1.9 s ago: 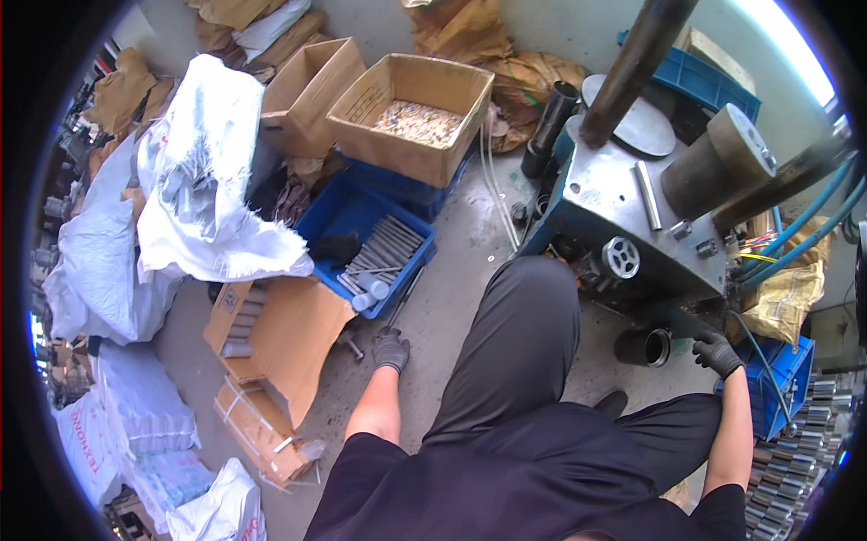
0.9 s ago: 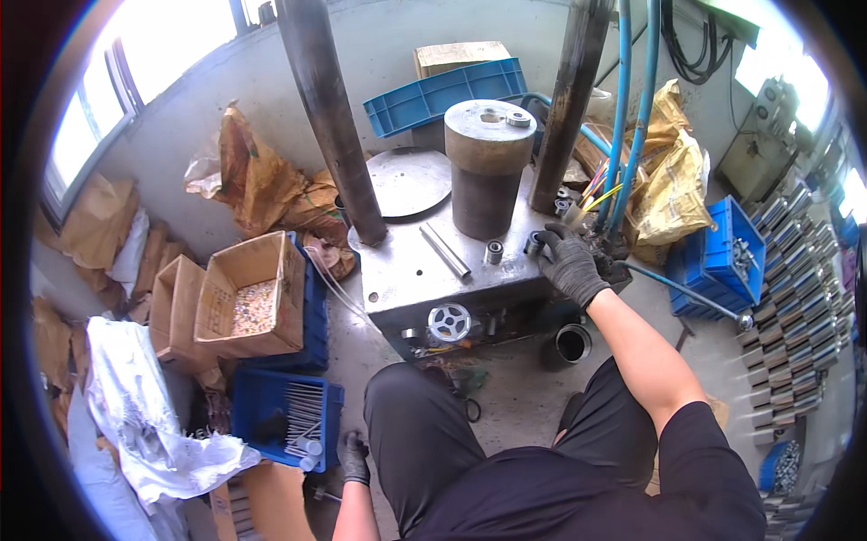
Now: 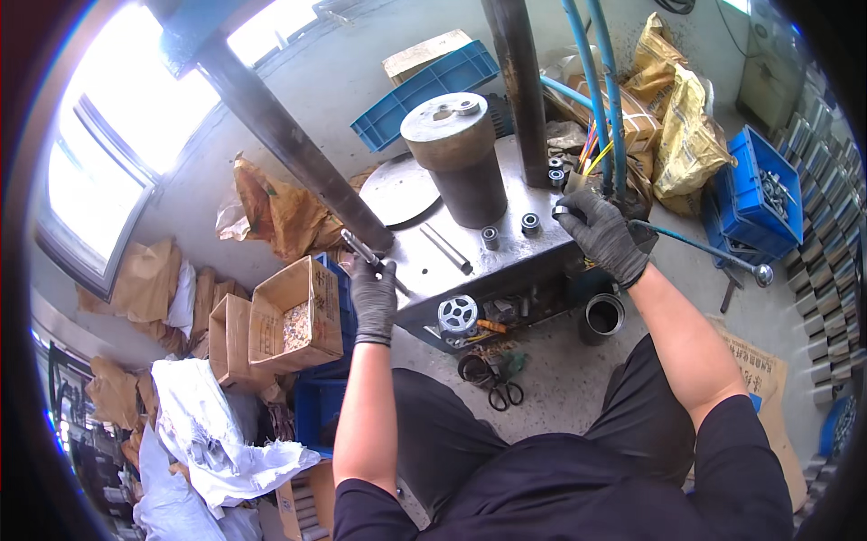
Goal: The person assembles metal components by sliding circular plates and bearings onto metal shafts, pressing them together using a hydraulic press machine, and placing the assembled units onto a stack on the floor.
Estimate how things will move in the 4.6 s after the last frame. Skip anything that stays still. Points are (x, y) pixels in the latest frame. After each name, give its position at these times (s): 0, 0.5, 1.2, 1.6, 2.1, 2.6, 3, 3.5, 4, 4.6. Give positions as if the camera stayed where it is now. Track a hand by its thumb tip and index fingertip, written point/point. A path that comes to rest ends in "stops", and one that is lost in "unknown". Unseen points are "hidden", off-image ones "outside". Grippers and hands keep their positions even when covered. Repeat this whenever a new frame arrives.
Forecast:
steel shaft: (373, 261) (507, 306) (515, 297) (492, 292) (452, 306) (448, 283) (441, 292) (468, 332) (528, 326) (510, 305)
round perforated metal plate: (458, 314) (458, 314) (458, 314) (458, 314) (460, 316) (465, 315) (458, 320) (506, 342) (557, 365) (532, 325)
small ball bearing: (561, 212) (528, 254) (513, 305) (504, 282) hidden hidden hidden hidden (531, 327) (499, 287)
left hand: (386, 263)/(378, 255) (515, 335)/(513, 328) (512, 331)/(512, 322) (433, 326)/(432, 321) (443, 311)/(463, 299) (445, 314)/(463, 299) (446, 313)/(467, 299) (460, 326)/(461, 311) (552, 346)/(562, 334) (517, 300)/(544, 310)
right hand: (563, 217)/(564, 207) (536, 259)/(530, 237) (514, 291)/(508, 272) (501, 269)/(490, 272) (446, 315)/(441, 295) (437, 290)/(440, 270) (432, 303)/(436, 286) (457, 333)/(458, 323) (522, 315)/(518, 296) (599, 297)/(586, 262)

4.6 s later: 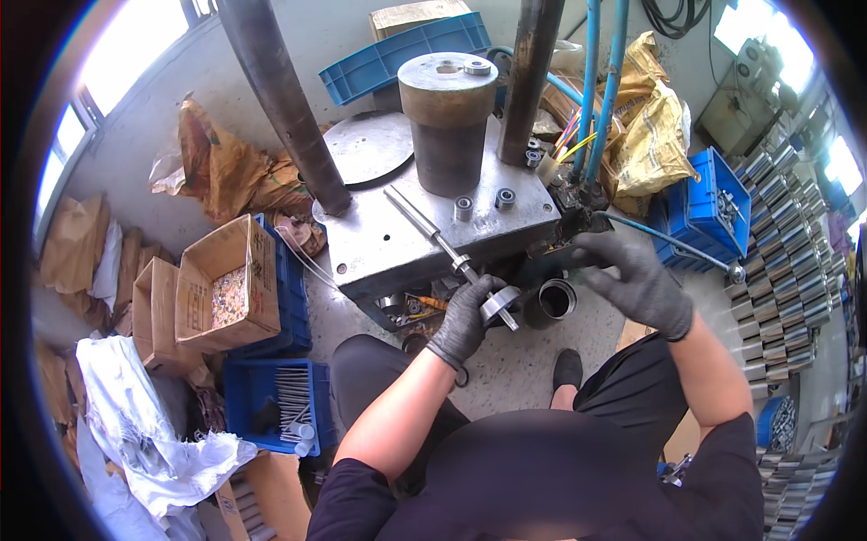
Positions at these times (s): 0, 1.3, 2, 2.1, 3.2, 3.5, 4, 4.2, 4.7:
steel shaft: (477, 281) (403, 94) (406, 28) (412, 29) (424, 36) (429, 31) stops
round perforated metal plate: (499, 304) (468, 116) (428, 63) (431, 63) (441, 61) (448, 60) stops
small ball bearing: (461, 262) hidden (407, 8) (411, 8) (422, 23) (429, 21) stops
long steel sleeve tube: (410, 212) (283, 55) outside outside outside outside stops
blue lever with ball knob: (671, 239) (673, 244) (671, 244) (669, 243) (660, 268) stops
left hand: (486, 276)/(511, 289) (435, 97)/(436, 92) (428, 44)/(415, 40) (434, 44)/(420, 40) (440, 36)/(429, 38) (443, 25)/(418, 12) (446, 20)/(423, 11) (446, 26)/(420, 12) (446, 32)/(419, 10)
right hand: (588, 277)/(578, 241) (683, 282)/(678, 260) (676, 286)/(667, 268) (675, 288)/(666, 271) (668, 327)/(676, 325) (669, 324)/(677, 322) (670, 321)/(679, 320) stops

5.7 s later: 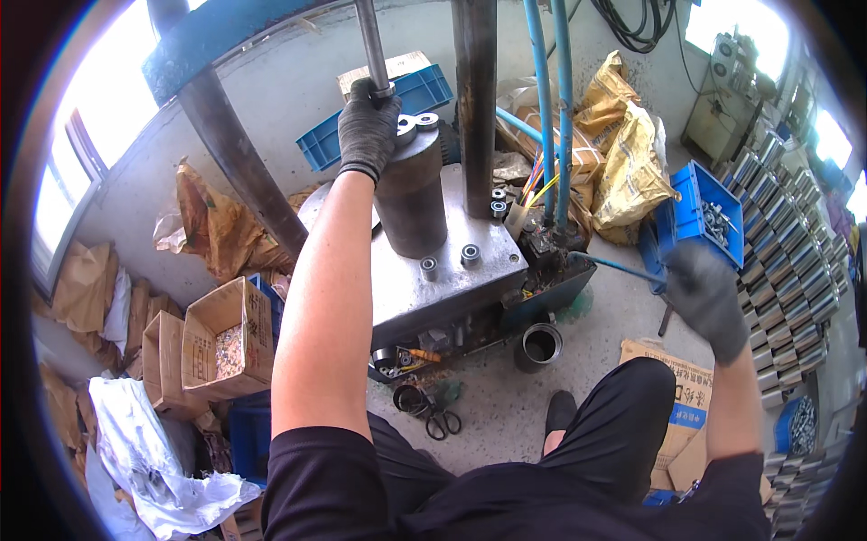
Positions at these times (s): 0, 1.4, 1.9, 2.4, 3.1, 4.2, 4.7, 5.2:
steel shaft: (386, 105) (393, 111) hidden hidden hidden (394, 121) stops
small ball bearing: (383, 92) hidden hidden hidden hidden (392, 119) (392, 104) (392, 104)
long steel sleeve tube: (371, 41) (378, 39) (378, 47) (379, 51) stops
blue lever with ball knob: (633, 270) (633, 299) (632, 301) (635, 295) (635, 291) (624, 197) stops
left hand: (396, 98)/(377, 86) (383, 83)/(388, 89) (387, 94)/(389, 99) (386, 97)/(389, 102) (385, 100)/(388, 104) (373, 94)/(375, 92) (355, 97)/(358, 98) (433, 267)/(432, 254)
right hand: (673, 273)/(667, 256) (660, 355)/(659, 345) (653, 360)/(664, 356) (662, 351)/(660, 340) (664, 346)/(658, 331) (619, 97)/(630, 98) (627, 111)/(628, 107) (636, 118)/(637, 114)

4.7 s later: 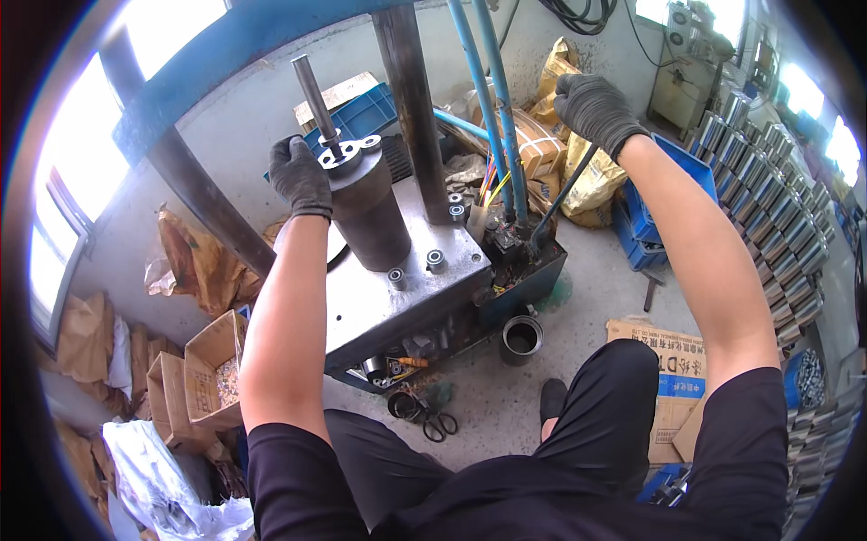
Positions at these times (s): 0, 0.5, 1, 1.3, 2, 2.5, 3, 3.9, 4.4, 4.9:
steel shaft: (335, 147) (335, 147) (335, 147) (335, 147) (335, 147) (336, 140) (332, 144) (312, 145) (320, 126) (327, 124)
round perforated metal plate: (339, 156) (339, 156) (339, 156) (339, 156) (339, 156) (345, 150) (346, 154) (320, 144) (327, 124) (330, 121)
small ball bearing: (331, 138) (331, 138) (331, 138) (331, 138) (331, 138) hidden hidden (290, 151) (302, 118) (304, 111)
small ball bearing: (396, 275) (398, 272) (396, 289) (459, 342) (452, 316) (462, 322) (357, 143) (366, 143) stops
long steel sleeve tube: (314, 95) (314, 95) (314, 95) (314, 95) (314, 95) (318, 91) (313, 96) (235, 165) (249, 103) (255, 90)
blue lever with ball knob: (572, 181) (577, 185) (601, 259) (613, 257) (613, 257) (613, 257) (613, 257) (613, 257) (613, 257) (606, 254)
left hand: (303, 131)/(307, 131) (400, 277)/(398, 265) (404, 290)/(396, 283) (450, 334)/(446, 317) (295, 137)/(289, 139) (349, 141)/(335, 132) (346, 140)/(335, 133) (305, 135)/(292, 145) (317, 114)/(304, 113) (322, 108)/(309, 107)
right hand: (560, 97)/(563, 93) (570, 102)/(573, 98) (609, 264)/(618, 256) (490, 366)/(476, 336) (451, 334)/(447, 323) (463, 335)/(463, 322) (361, 141)/(361, 131) (357, 156)/(365, 131) (385, 180)/(382, 158) (634, 264)/(633, 255)

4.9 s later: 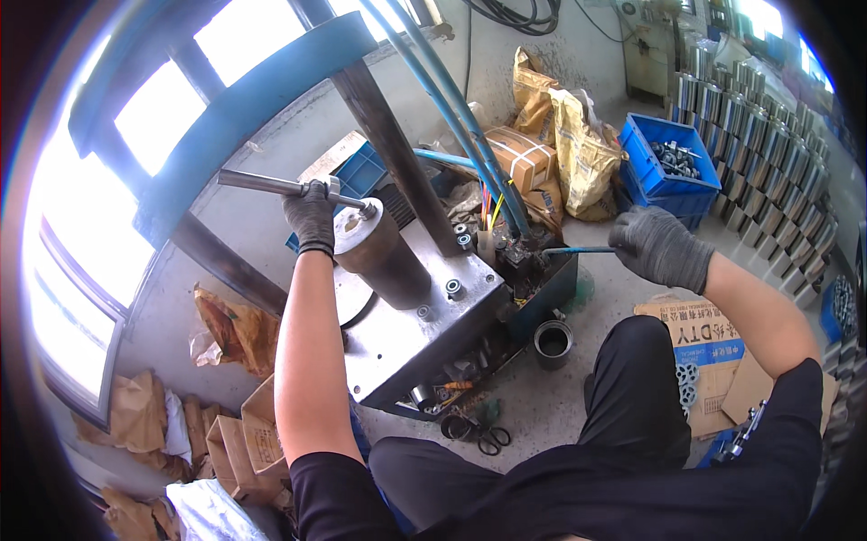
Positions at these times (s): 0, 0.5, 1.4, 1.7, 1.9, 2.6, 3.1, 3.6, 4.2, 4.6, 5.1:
steel shaft: (329, 197) (329, 198) (348, 178) (351, 180) (346, 184) stops
round perforated metal plate: (331, 193) (330, 195) (350, 164) (353, 164) (345, 168) (339, 170) (343, 172) (344, 170) (345, 170) (342, 170) (339, 173)
long steel sleeve tube: (260, 183) (258, 183) (309, 111) (316, 109) (296, 120) (289, 127) (300, 117) stops
blue lever with ball knob: (596, 249) (557, 194) (566, 197) (586, 233) (584, 236) (581, 254) (593, 274) (598, 277) (585, 251) (567, 205) (582, 253)
left hand: (321, 183)/(310, 184) (313, 185)/(302, 185) (340, 149)/(332, 149) (346, 148)/(341, 149) (339, 154)/(328, 155) (335, 156)/(325, 158) (341, 153)/(330, 152) (340, 155)/(329, 155) (344, 153)/(331, 155) (341, 155)/(327, 157) (335, 156)/(327, 155)
right hand: (623, 251)/(621, 243) (524, 126)/(530, 124) (545, 142)/(550, 141) (601, 203)/(601, 197) (600, 213)/(595, 202) (610, 281)/(600, 271) (631, 315)/(628, 308) (641, 324)/(632, 317) (606, 248)/(599, 237) (546, 130)/(537, 106) (598, 260)/(588, 241)

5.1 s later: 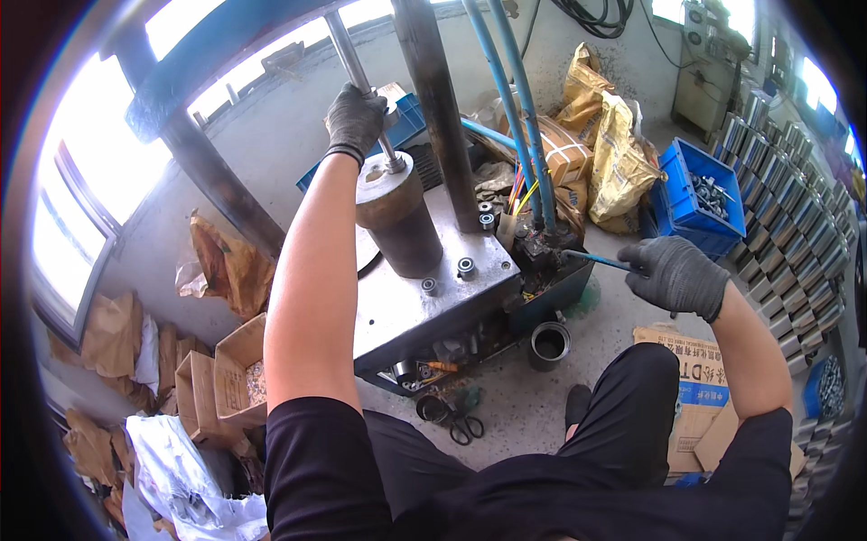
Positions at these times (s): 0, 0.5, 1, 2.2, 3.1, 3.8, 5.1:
steel shaft: (378, 131) (386, 130) (385, 128) (386, 132) (385, 134) (384, 135) (448, 349)
round perforated metal plate: (379, 115) (386, 112) (387, 112) (386, 114) (385, 117) (385, 120) (443, 341)
small ball bearing: (394, 165) (402, 165) (401, 164) (402, 165) (400, 164) (399, 165) (465, 378)
long steel sleeve tube: (345, 49) (352, 52) (352, 50) (353, 51) (351, 53) (346, 56) (428, 313)
blue lever with ball knob: (616, 264) (618, 266) (626, 293) (625, 285) (623, 284) (602, 203) (631, 264)
left hand: (379, 97)/(370, 95) (391, 98)/(380, 95) (386, 97)/(376, 93) (390, 100)/(377, 95) (385, 100)/(375, 95) (388, 101)/(379, 98) (415, 310)/(452, 315)
right hand: (633, 275)/(626, 253) (637, 291)/(629, 273) (649, 352)/(653, 347) (646, 331)/(642, 322) (646, 329)/(640, 320) (591, 115)/(594, 116) (559, 336)/(556, 335)

